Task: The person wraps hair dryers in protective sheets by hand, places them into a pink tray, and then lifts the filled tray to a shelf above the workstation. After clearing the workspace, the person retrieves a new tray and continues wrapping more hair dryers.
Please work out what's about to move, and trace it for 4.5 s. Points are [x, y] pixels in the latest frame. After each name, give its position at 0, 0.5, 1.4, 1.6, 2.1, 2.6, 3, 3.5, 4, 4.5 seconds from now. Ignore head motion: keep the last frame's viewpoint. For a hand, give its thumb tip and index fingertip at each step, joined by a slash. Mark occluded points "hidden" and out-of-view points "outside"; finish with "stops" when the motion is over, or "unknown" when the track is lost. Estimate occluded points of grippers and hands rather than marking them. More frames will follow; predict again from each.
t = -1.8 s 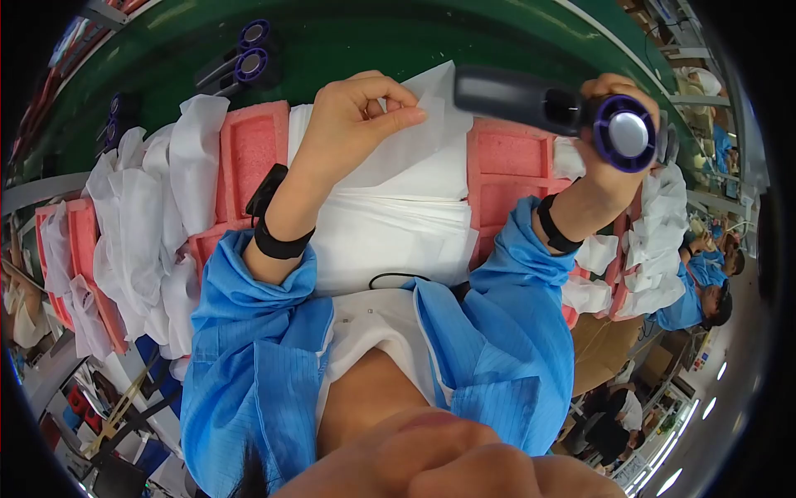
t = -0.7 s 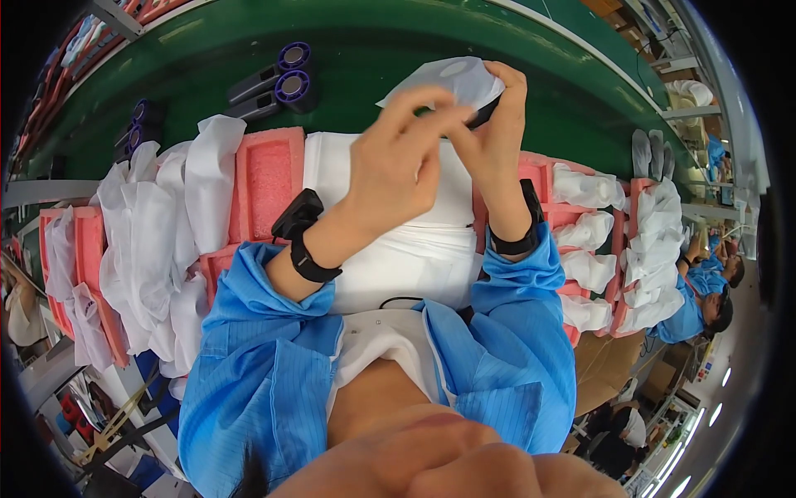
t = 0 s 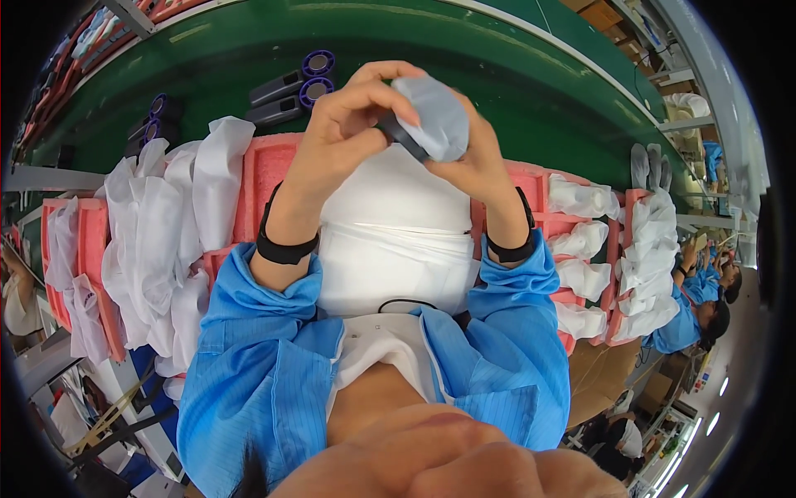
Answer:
grey and purple hair dryer: [423, 121] [430, 118] [366, 188] [447, 244] [625, 461] [695, 405] [588, 154] [480, 75] stops
grey and purple hair dryer: [298, 75] [298, 75] [298, 75] [298, 75] [298, 75] [298, 75] [298, 75] [298, 75] [472, 68] [472, 124]
white protective sleeve: [435, 115] [459, 106] [397, 175] [457, 205] [613, 474] [675, 435] [595, 184] [559, 102] stops
white protective sleeve: hidden hidden hidden hidden hidden hidden hidden [375, 170] [428, 175] [430, 120]
left hand: [400, 149]/[422, 102] [423, 146]/[435, 122] [402, 129]/[383, 127] [412, 151]/[396, 148] [457, 342]/[471, 307] [435, 318]/[454, 292] [464, 240]/[471, 223] [452, 198]/[446, 182] [449, 172]/[441, 166] [410, 109]/[414, 109]
right hand: [418, 159]/[427, 88] [421, 135]/[438, 92] [408, 174]/[410, 125] [443, 192]/[444, 148] [564, 426]/[580, 307] [687, 446]/[694, 428] [560, 133]/[592, 100] [415, 76]/[411, 45] [523, 89]/[533, 53] [479, 150]/[476, 99]

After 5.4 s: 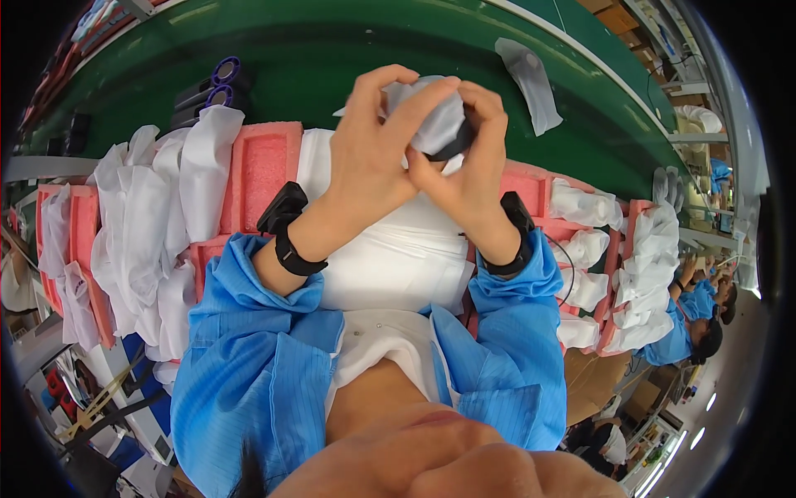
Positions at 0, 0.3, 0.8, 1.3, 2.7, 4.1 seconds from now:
grey and purple hair dryer: [442, 124] [408, 118] [438, 92] [514, 69] [547, 118] [547, 118]
grey and purple hair dryer: [306, 108] [306, 108] [306, 108] [306, 108] [461, 132] [404, 116]
white protective sleeve: [425, 112] [415, 95] [449, 93] [513, 68] [547, 122] [547, 122]
white protective sleeve: hidden hidden hidden [388, 186] [381, 102] [421, 98]
left hand: [431, 149]/[442, 93] [417, 154]/[420, 95] [427, 136]/[407, 113] [444, 173]/[433, 155] [379, 90]/[379, 89] [410, 160]/[393, 86]
right hand: [410, 144]/[463, 91] [423, 148]/[455, 84] [447, 125]/[459, 94] [500, 91]/[515, 82] [474, 168]/[477, 108] [407, 171]/[409, 117]

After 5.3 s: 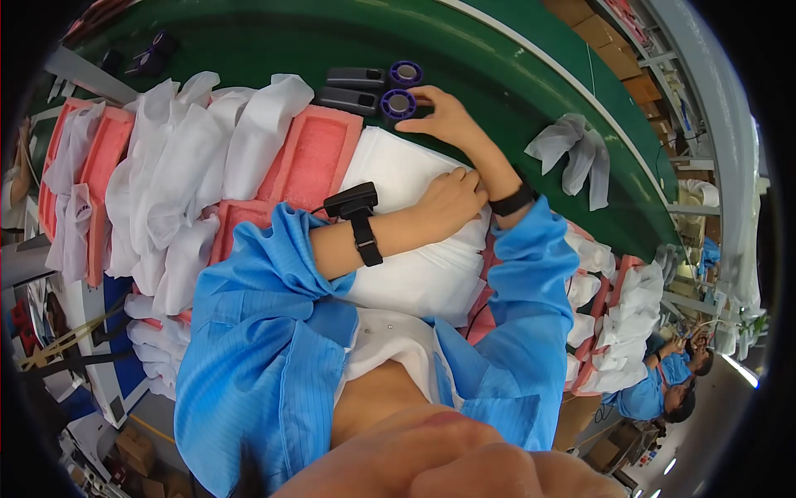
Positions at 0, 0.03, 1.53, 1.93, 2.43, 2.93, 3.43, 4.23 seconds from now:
grey and purple hair dryer: [376, 103] [374, 103] [535, 145] [554, 135] [560, 147] [526, 120] [523, 118] [538, 119]
white protective sleeve: [404, 172] [404, 172] [494, 112] [525, 123] [529, 146] [528, 125] [520, 120] [537, 119]
left hand: [473, 217]/[473, 197] [473, 216]/[472, 196] [506, 155]/[510, 155] [498, 165]/[527, 133] [503, 151]/[514, 119] [505, 152]/[502, 127] [490, 125]/[479, 112] [490, 198]/[485, 173]
right hand: [408, 120]/[416, 92] [392, 125]/[400, 94] [486, 158]/[515, 107] [504, 137]/[548, 110] [483, 187]/[503, 133] [491, 151]/[520, 134] [489, 153]/[506, 130] [524, 140]/[540, 133]

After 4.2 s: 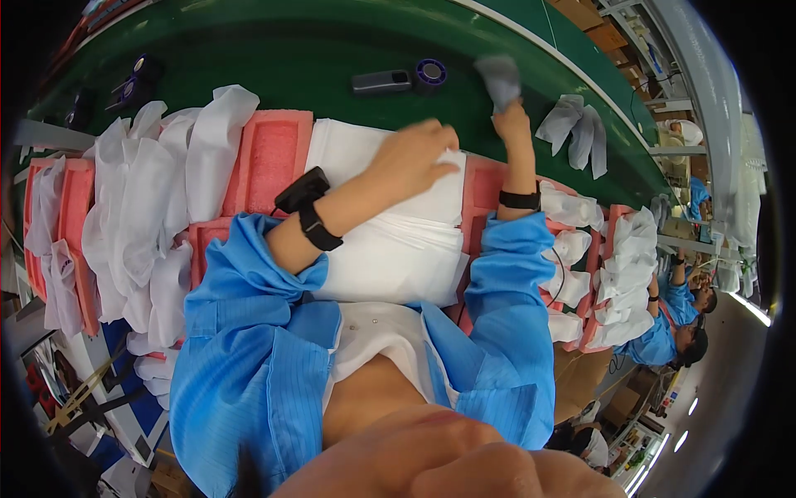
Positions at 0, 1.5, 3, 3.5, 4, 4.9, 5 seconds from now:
grey and purple hair dryer: [500, 82] [585, 137] stops
grey and purple hair dryer: [407, 78] [478, 107] [454, 89] [401, 131] [497, 89] [518, 94] [520, 95]
grey and purple hair dryer: [129, 92] [129, 92] [129, 92] [129, 92] [129, 92] [144, 80] [192, 49]
white protective sleeve: [500, 82] [584, 139] stops
white protective sleeve: [379, 162] [417, 71] [467, 84] [405, 127] [497, 93] [513, 93] [515, 93]
left hand: [457, 176]/[447, 150] [410, 55]/[415, 52] [443, 90]/[420, 47] [390, 61]/[366, 51] [441, 201]/[435, 179] [428, 185]/[431, 175] [428, 182]/[428, 176]
right hand: [491, 107]/[507, 96] [470, 128]/[503, 90] [440, 139]/[449, 106] [431, 170]/[428, 145] [486, 90]/[504, 63] [193, 70]/[188, 27] [293, 39]/outside

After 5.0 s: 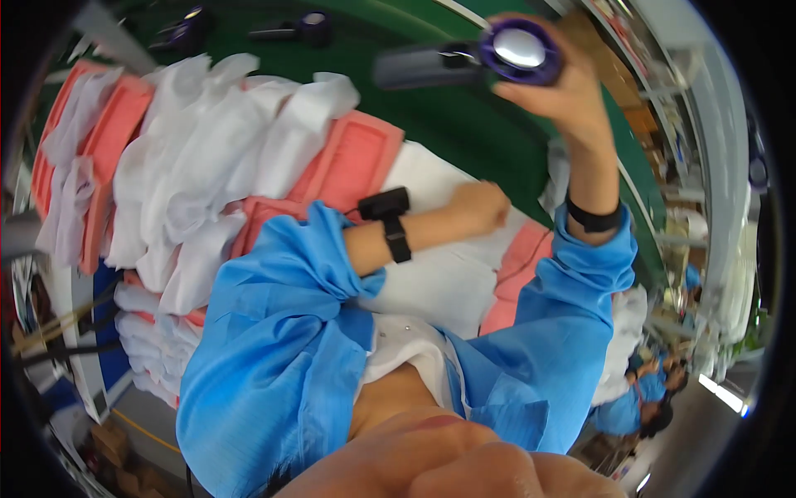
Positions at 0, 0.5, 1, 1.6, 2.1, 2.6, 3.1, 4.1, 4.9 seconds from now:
grey and purple hair dryer: [479, 59] [614, 216] [573, 183] [553, 183] [557, 174] [547, 157] [550, 152] [596, 202] [596, 202]
grey and purple hair dryer: [298, 30] [298, 30] [298, 30] [298, 30] [298, 30] [298, 30] [298, 30] [298, 30] [645, 204]
white protective sleeve: [448, 187] [529, 194] [535, 122] [548, 136] [580, 155] [578, 153] [583, 162] [634, 213] [634, 213]
white protective sleeve: hidden hidden hidden hidden hidden hidden hidden [449, 192] [508, 209]
left hand: [494, 224]/[495, 220] [535, 183]/[531, 179] [543, 154]/[542, 151] [532, 126]/[530, 120] [547, 203]/[560, 197] [538, 172]/[562, 145] [556, 183]/[553, 160] [504, 237]/[506, 220] [531, 200]/[528, 195]
right hand: [500, 87]/[499, 27] [608, 240]/[632, 203] [565, 207]/[590, 177] [526, 209]/[572, 168] [528, 177]/[581, 151] [538, 184]/[566, 158] [529, 177]/[549, 162] [484, 114]/[506, 77] [633, 212]/[647, 168]

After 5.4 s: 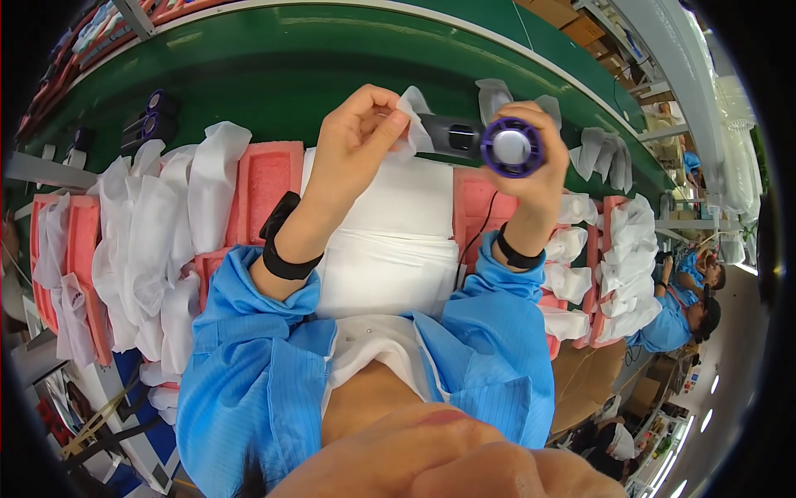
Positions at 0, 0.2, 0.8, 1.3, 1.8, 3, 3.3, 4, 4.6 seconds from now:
grey and purple hair dryer: [483, 141] [460, 122] [432, 128] [427, 127] [415, 98] [477, 91] [502, 99] stops
grey and purple hair dryer: [149, 128] [149, 128] [149, 128] [149, 128] [149, 128] [149, 128] [149, 128] [148, 136] [498, 138]
white protective sleeve: [412, 122] [390, 97] [386, 103] [414, 121] [423, 93] [477, 91] [502, 99] stops
white protective sleeve: hidden hidden hidden hidden hidden [372, 183] [372, 183] [369, 174] [395, 153]
left hand: [411, 119]/[408, 117] [390, 96]/[393, 94] [434, 151]/[438, 134] [426, 147]/[435, 102] [387, 105]/[358, 71] [427, 165]/[419, 151] [429, 209]/[421, 183] [427, 198]/[427, 192] [408, 124]/[403, 123]
right hand: [479, 169]/[506, 110] [457, 149]/[481, 103] [410, 143]/[427, 87] [401, 152]/[436, 102] [411, 144]/[424, 113] [472, 125]/[486, 112] [390, 82]/[394, 44] [247, 109]/[235, 59] [515, 168]/[527, 114]

